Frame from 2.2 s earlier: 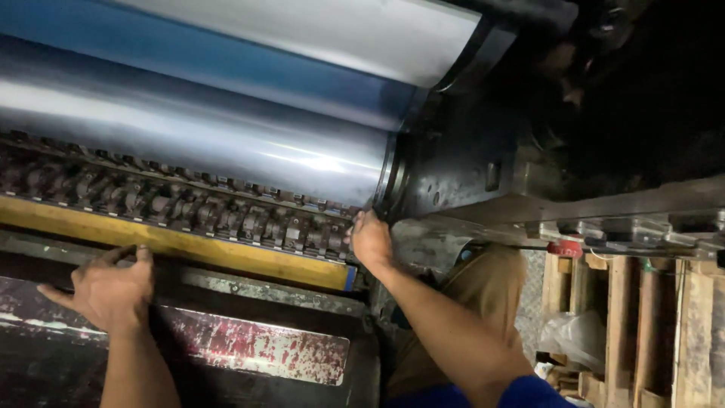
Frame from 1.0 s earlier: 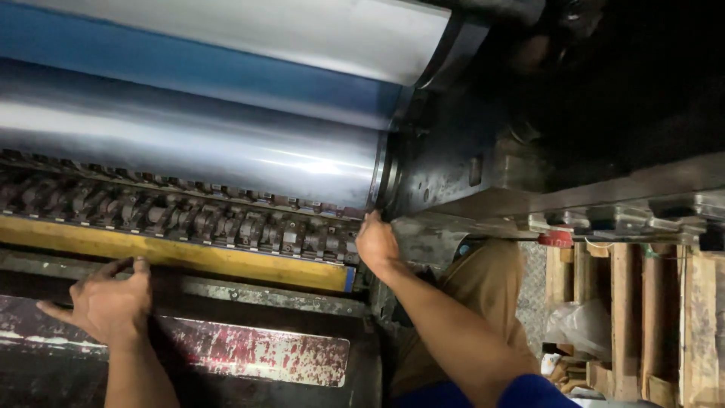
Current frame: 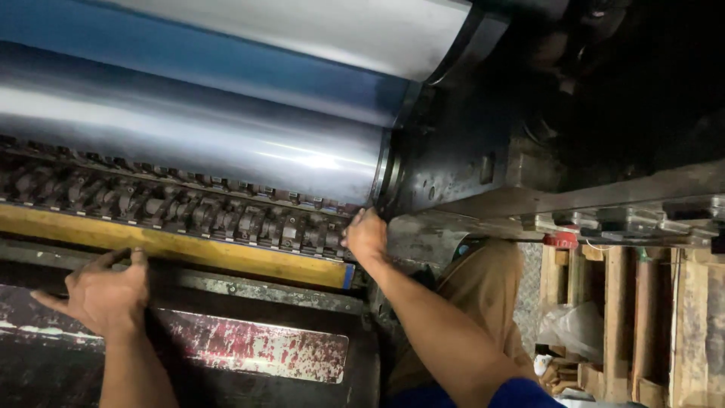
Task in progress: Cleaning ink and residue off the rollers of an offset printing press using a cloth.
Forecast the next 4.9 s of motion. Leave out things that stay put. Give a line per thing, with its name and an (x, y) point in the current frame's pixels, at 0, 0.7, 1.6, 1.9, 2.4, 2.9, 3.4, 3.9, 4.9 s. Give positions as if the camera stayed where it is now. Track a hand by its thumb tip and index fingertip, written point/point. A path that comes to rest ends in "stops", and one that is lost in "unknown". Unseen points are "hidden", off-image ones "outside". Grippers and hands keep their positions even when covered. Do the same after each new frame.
right hand: (357, 212)/(357, 222) (371, 220)/(385, 203) (373, 218)/(382, 189) (371, 216)/(386, 192) (366, 208)/(387, 187) (370, 203)/(382, 191) (369, 221)/(362, 223) (366, 215)/(358, 223) (375, 225)/(365, 225)

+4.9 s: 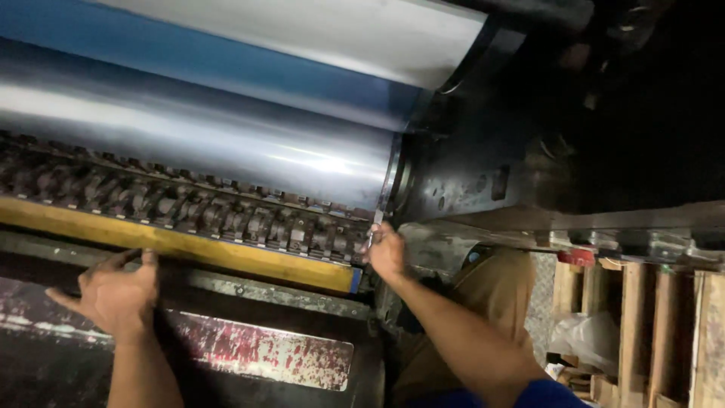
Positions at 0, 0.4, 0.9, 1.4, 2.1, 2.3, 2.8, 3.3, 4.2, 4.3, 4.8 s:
right hand: (383, 230)/(373, 229) (368, 228)/(365, 232) (377, 225)/(370, 225) (374, 234)/(368, 241) (372, 228)/(368, 230) (376, 218)/(369, 226) (374, 217)/(367, 225) (375, 220)/(368, 228) (373, 224)/(380, 227) stops

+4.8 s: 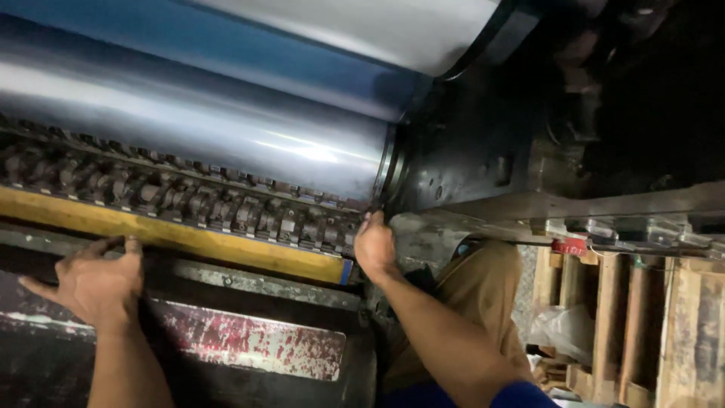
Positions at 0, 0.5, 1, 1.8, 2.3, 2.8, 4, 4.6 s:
small metal scraper blade: (372, 211) (368, 207) (363, 211) (368, 206) (369, 213) (366, 215) (371, 192) (373, 196)
left hand: (127, 253)/(112, 260) (130, 247)/(111, 252) (129, 245)/(111, 254) (131, 238)/(105, 255) (130, 246)/(108, 259) (130, 247)/(112, 254) (128, 240)/(103, 262) (125, 249)/(90, 262)
right hand: (367, 218)/(371, 221) (358, 214)/(361, 216) (364, 210)/(352, 218) (364, 211)/(354, 218) (370, 217)/(364, 220) (363, 214)/(353, 222) (370, 198)/(355, 208) (366, 200)/(354, 205)

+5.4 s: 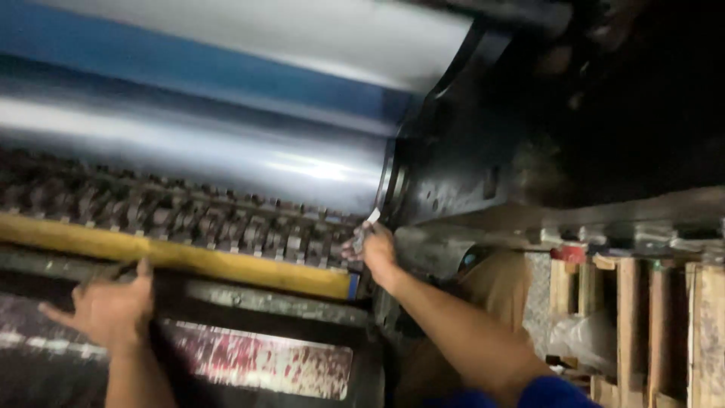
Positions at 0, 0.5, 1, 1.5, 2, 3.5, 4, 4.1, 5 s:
small metal scraper blade: (372, 219) (372, 223) (369, 216) (379, 208) (376, 213) (376, 211) (377, 207) (377, 208) (375, 199)
left hand: (140, 263)/(113, 278) (143, 263)/(123, 284) (140, 256)/(120, 273) (141, 262)/(124, 271) stops
right hand: (368, 218)/(358, 223) (365, 220)/(357, 224) (363, 221)/(359, 222) (377, 216)/(371, 222) (372, 220)/(377, 221) (368, 214)/(367, 228) (369, 208)/(364, 229) (370, 209)/(367, 225) (366, 200)/(359, 224)

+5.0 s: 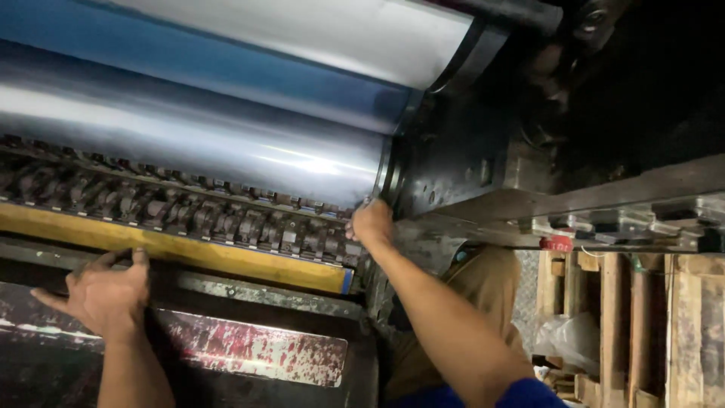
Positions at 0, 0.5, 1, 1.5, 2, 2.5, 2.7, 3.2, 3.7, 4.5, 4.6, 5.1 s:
small metal scraper blade: (368, 199) (383, 198) (376, 197) (378, 195) (375, 197) (374, 196) (375, 193) (377, 198) (373, 198) (372, 204) (374, 199) (375, 209)
right hand: (359, 200)/(352, 223) (372, 210)/(385, 197) (366, 210)/(388, 186) (365, 209)/(389, 187) (364, 207)/(382, 186) (364, 207)/(386, 183) (365, 204)/(386, 181) (365, 211)/(384, 190) (366, 209)/(381, 191) (362, 219)/(380, 196) stops

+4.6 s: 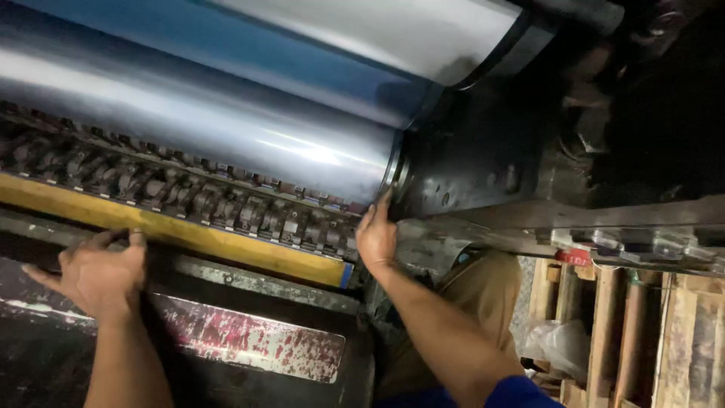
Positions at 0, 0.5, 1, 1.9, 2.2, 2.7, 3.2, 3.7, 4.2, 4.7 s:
small metal scraper blade: (382, 197) (382, 208) (380, 198) (380, 220) (381, 213) (371, 226) (370, 209) (369, 210) (375, 207) (381, 196)
right hand: (368, 211)/(389, 190) (371, 214)/(389, 194) (368, 213)/(388, 192) (369, 228)/(389, 209) (369, 222)/(394, 201) (371, 234)/(363, 235) (366, 216)/(358, 218) (368, 210)/(358, 216) (368, 210)/(359, 215) (372, 201)/(363, 208)

